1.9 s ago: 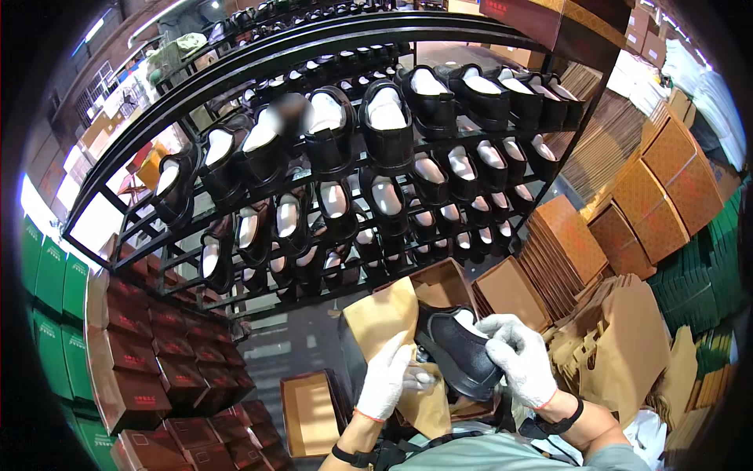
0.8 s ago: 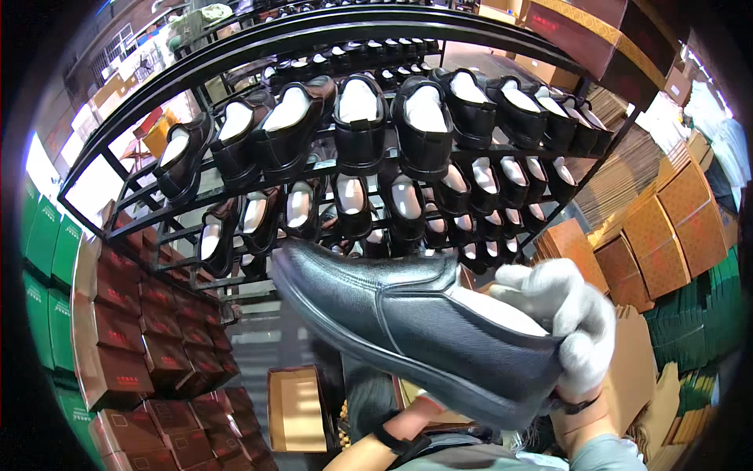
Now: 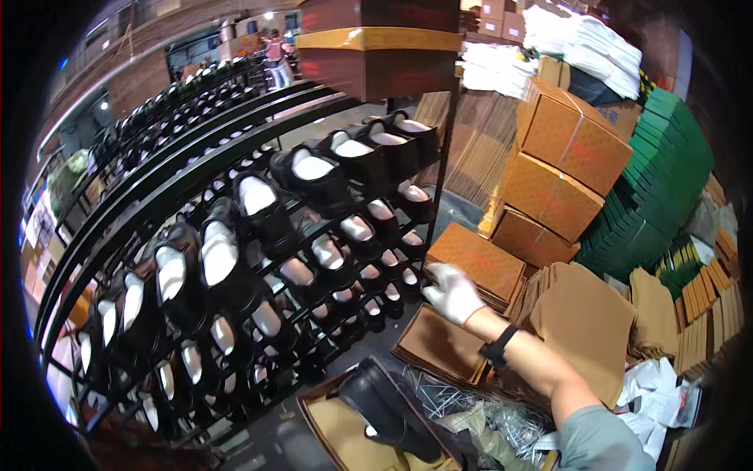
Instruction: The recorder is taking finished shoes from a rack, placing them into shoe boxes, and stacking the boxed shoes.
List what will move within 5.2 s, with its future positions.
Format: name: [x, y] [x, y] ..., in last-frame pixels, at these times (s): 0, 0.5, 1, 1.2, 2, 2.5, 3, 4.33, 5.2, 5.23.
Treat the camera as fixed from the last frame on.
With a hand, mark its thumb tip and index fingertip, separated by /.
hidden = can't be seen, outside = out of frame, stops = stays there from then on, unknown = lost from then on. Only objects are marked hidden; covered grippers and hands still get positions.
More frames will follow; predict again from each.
dark brown shoe box: [371, 430] [372, 393] [376, 383] [373, 385] [380, 397] [382, 397] hidden [391, 416] [403, 408] [401, 405]
orange patterned box lid: [480, 259] [472, 263] [472, 264] [473, 274] [486, 258] [488, 197] [401, 391] [402, 425] [407, 413] [406, 410]
black leather shoe: [388, 410] [403, 394] [407, 378] [403, 378] [409, 394] [405, 394] hidden hidden hidden hidden
left hand: outside/[444, 470] [404, 403]/[382, 371] [409, 395]/[388, 368] [406, 396]/[386, 372] [405, 402]/[386, 371] [407, 397]/[384, 366] [400, 419]/[372, 395] outside/[367, 460] [407, 468]/[371, 452] [407, 467]/[372, 451]
right hand: [430, 295]/[435, 275] [496, 271]/[510, 255] [500, 262]/[512, 261] [501, 264]/[513, 266] [431, 269]/[434, 258] [485, 231]/[496, 229] [462, 343]/[469, 260] [458, 449]/[459, 416] [479, 456]/[461, 423] [480, 456]/[461, 425]

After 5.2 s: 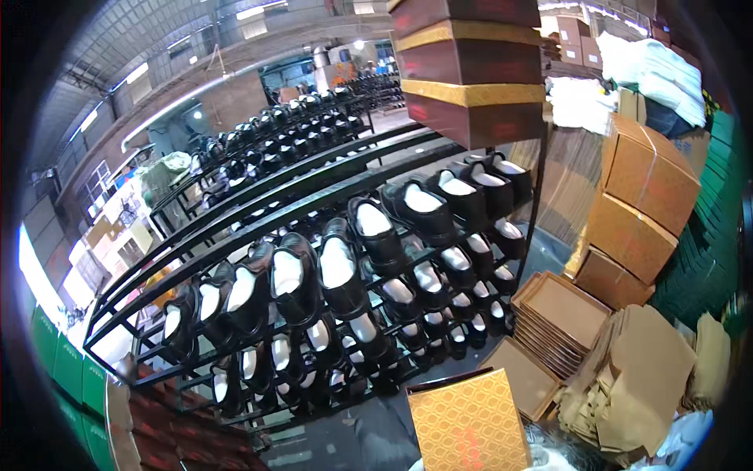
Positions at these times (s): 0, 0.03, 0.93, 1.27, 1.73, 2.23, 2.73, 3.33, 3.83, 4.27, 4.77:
dark brown shoe box: [465, 424] [464, 421] [469, 353] outside outside hidden hidden hidden hidden hidden hidden
orange patterned box lid: [468, 426] [468, 423] [470, 336] hidden outside hidden hidden hidden hidden hidden hidden
dark brown shoe box: hidden hidden hidden hidden hidden outside outside [440, 432] stops
tan wrapping paper sheet: hidden hidden hidden hidden hidden [647, 365] [647, 365] [559, 366] [421, 406] [414, 419] [409, 443]
black leather shoe: [491, 186] [491, 186] [491, 186] [491, 186] [491, 186] [491, 186] [491, 186] [491, 186] [493, 189] [489, 194] [479, 393]
black leather shoe: [512, 177] [512, 177] [512, 177] [512, 177] [512, 177] [512, 177] [512, 177] [512, 177] [512, 187] [513, 195] [510, 340]
left hand: outside/[423, 461] outside/[424, 460] [428, 359]/[396, 319] unknown
right hand: outside/[513, 444] outside/[512, 446] [529, 410]/[522, 362] unknown

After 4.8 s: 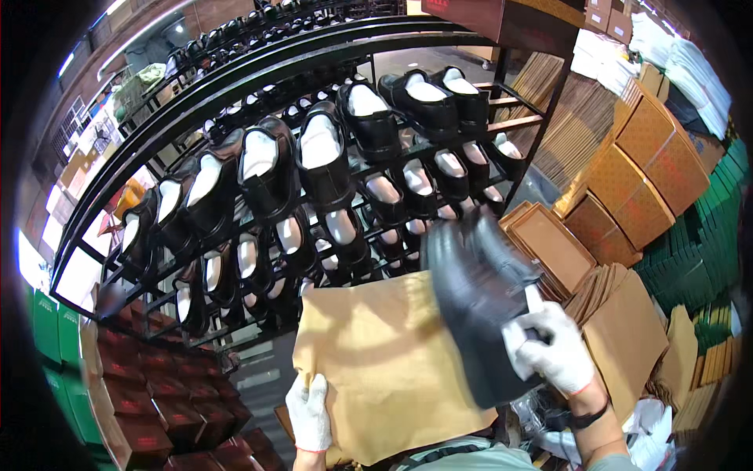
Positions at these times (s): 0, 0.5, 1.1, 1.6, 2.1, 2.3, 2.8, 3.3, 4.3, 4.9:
dark brown shoe box: [294, 422] [294, 422] [419, 364] [437, 366] [430, 372] [425, 377] [407, 373] hidden hidden hidden
tan wrapping paper sheet: [382, 365] [431, 379] [398, 365] hidden hidden hidden hidden hidden hidden hidden
black leather shoe: [508, 265] [460, 313] [458, 360] hidden hidden hidden hidden hidden hidden hidden
orange patterned box lid: [553, 247] [556, 247] [560, 247] [445, 370] [436, 385] [424, 370] [415, 364] hidden hidden hidden
dark brown shoe box: hidden [311, 422] [311, 422] [311, 422] [311, 422] [311, 422] [356, 403] [427, 365] hidden hidden
tan wrapping paper sheet: [624, 336] [624, 336] [624, 336] [624, 336] [624, 336] [624, 336] [624, 336] [628, 334] [467, 325] [382, 339]
black leather shoe: [426, 102] [426, 102] [426, 102] [426, 102] [426, 102] [426, 102] [426, 102] [426, 102] [426, 102] [513, 143]
black leather shoe: [462, 97] [462, 97] [462, 97] [462, 97] [462, 97] [462, 97] [462, 97] [462, 97] [462, 97] [532, 120]
left hand: [327, 377]/[334, 383] [492, 421]/[477, 392] [454, 347]/[438, 306] [431, 443]/[386, 402] [395, 371]/[374, 328] [356, 343]/[329, 320] [329, 394]/[322, 384] [381, 421]/[401, 405] [397, 365]/[402, 350] [317, 380]/[321, 373]
right hand: [525, 335]/[527, 321] [496, 316]/[454, 278] [564, 282]/[563, 274] [478, 416]/[501, 364] [472, 352]/[473, 308] [447, 311]/[457, 274] [603, 343]/[609, 339] [600, 354]/[606, 350] [468, 101]/[489, 77] [530, 138]/[513, 146]

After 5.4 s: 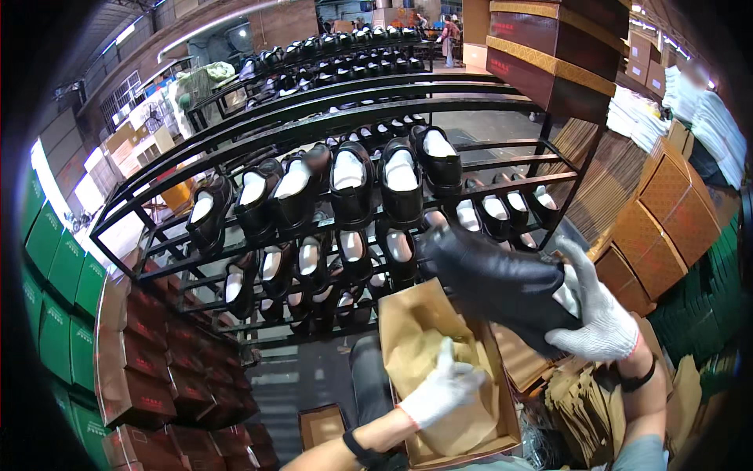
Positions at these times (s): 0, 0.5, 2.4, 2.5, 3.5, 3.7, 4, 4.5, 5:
dark brown shoe box: [447, 377] [446, 351] [470, 352] [469, 350] [494, 374] [492, 361] [501, 308] [481, 8] hidden
tan wrapping paper sheet: [435, 359] [427, 344] hidden hidden hidden hidden hidden hidden hidden
black leather shoe: [506, 283] [475, 350] hidden hidden hidden hidden hidden hidden hidden
orange patterned box lid: [575, 290] [575, 290] [500, 343] [500, 342] [511, 357] [509, 347] [526, 288] outside hidden
left hand: [485, 378]/[454, 350] [432, 347]/[426, 310] [447, 402]/[415, 355] [447, 406]/[415, 359] [459, 299]/[454, 284] [454, 289]/[452, 273] [372, 237]/[386, 215] [406, 42]/[404, 22] [508, 290]/[515, 280]
right hand: [545, 340]/[549, 255] [489, 264]/[482, 240] [502, 388]/[534, 329] [503, 388]/[535, 330] [539, 317]/[546, 281] [539, 357]/[536, 311] [566, 395]/[570, 303] [534, 27]/[539, 29] [555, 316]/[559, 310]

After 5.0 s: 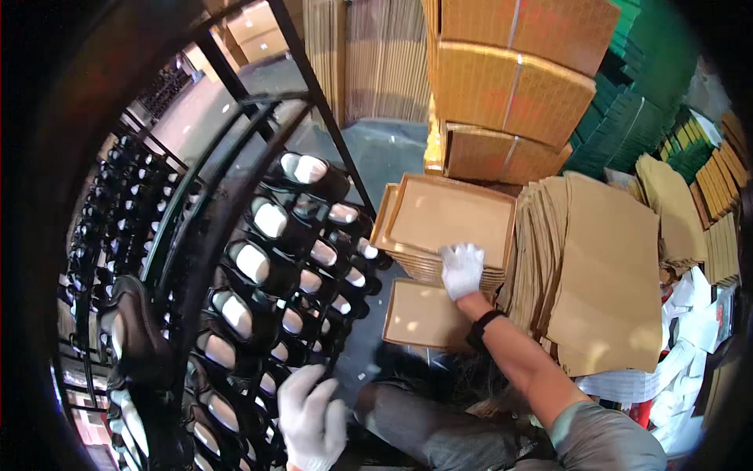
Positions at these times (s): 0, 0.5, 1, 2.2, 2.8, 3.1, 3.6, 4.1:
short stack of box lids: [426, 314] [438, 324] [419, 330] [468, 177] [444, 179] [438, 227] [435, 307] [410, 341]
tall stack of box lids: [445, 233] [445, 235] [445, 235] [486, 278] [367, 257] [384, 273] [418, 302] [424, 339]
left hand: [336, 402]/[331, 382] [414, 355]/[421, 325] [418, 362]/[433, 333] [465, 238]/[480, 217] [462, 242]/[475, 227] [452, 315]/[464, 302] [463, 406]/[470, 384] outside
right hand: [446, 261]/[444, 250] [491, 352]/[491, 353] [473, 334]/[460, 338] [468, 303]/[464, 304] [466, 325]/[459, 325] [453, 331]/[445, 332] [427, 340]/[421, 340] [440, 388]/[433, 380]

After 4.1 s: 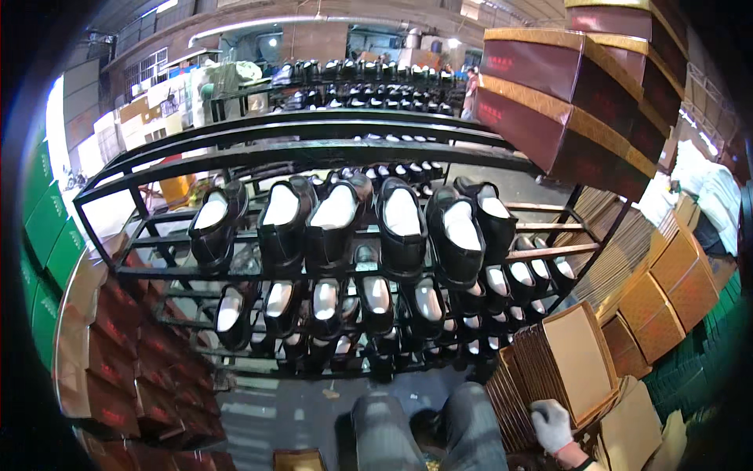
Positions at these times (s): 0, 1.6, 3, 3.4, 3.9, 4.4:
dark brown shoe box: [298, 460] [452, 446] hidden [450, 451] [471, 452] [451, 447]
tan wrapping paper sheet: [629, 426] [603, 431] [425, 439] [445, 451] [452, 437] [433, 456]
black leather shoe: [456, 235] [456, 235] [530, 266] hidden hidden hidden
black leather shoe: [492, 215] [492, 215] [551, 248] [534, 388] [495, 441] [495, 441]
left hand: outside [412, 449]/[423, 438] [369, 445]/[369, 441] [487, 461]/[462, 434] [480, 452]/[480, 418] outside/[401, 453]
right hand: [536, 414]/[536, 408] [619, 401]/[617, 405] [541, 270]/[547, 255] [557, 429]/[558, 383] [515, 394]/[518, 373] [612, 406]/[596, 397]

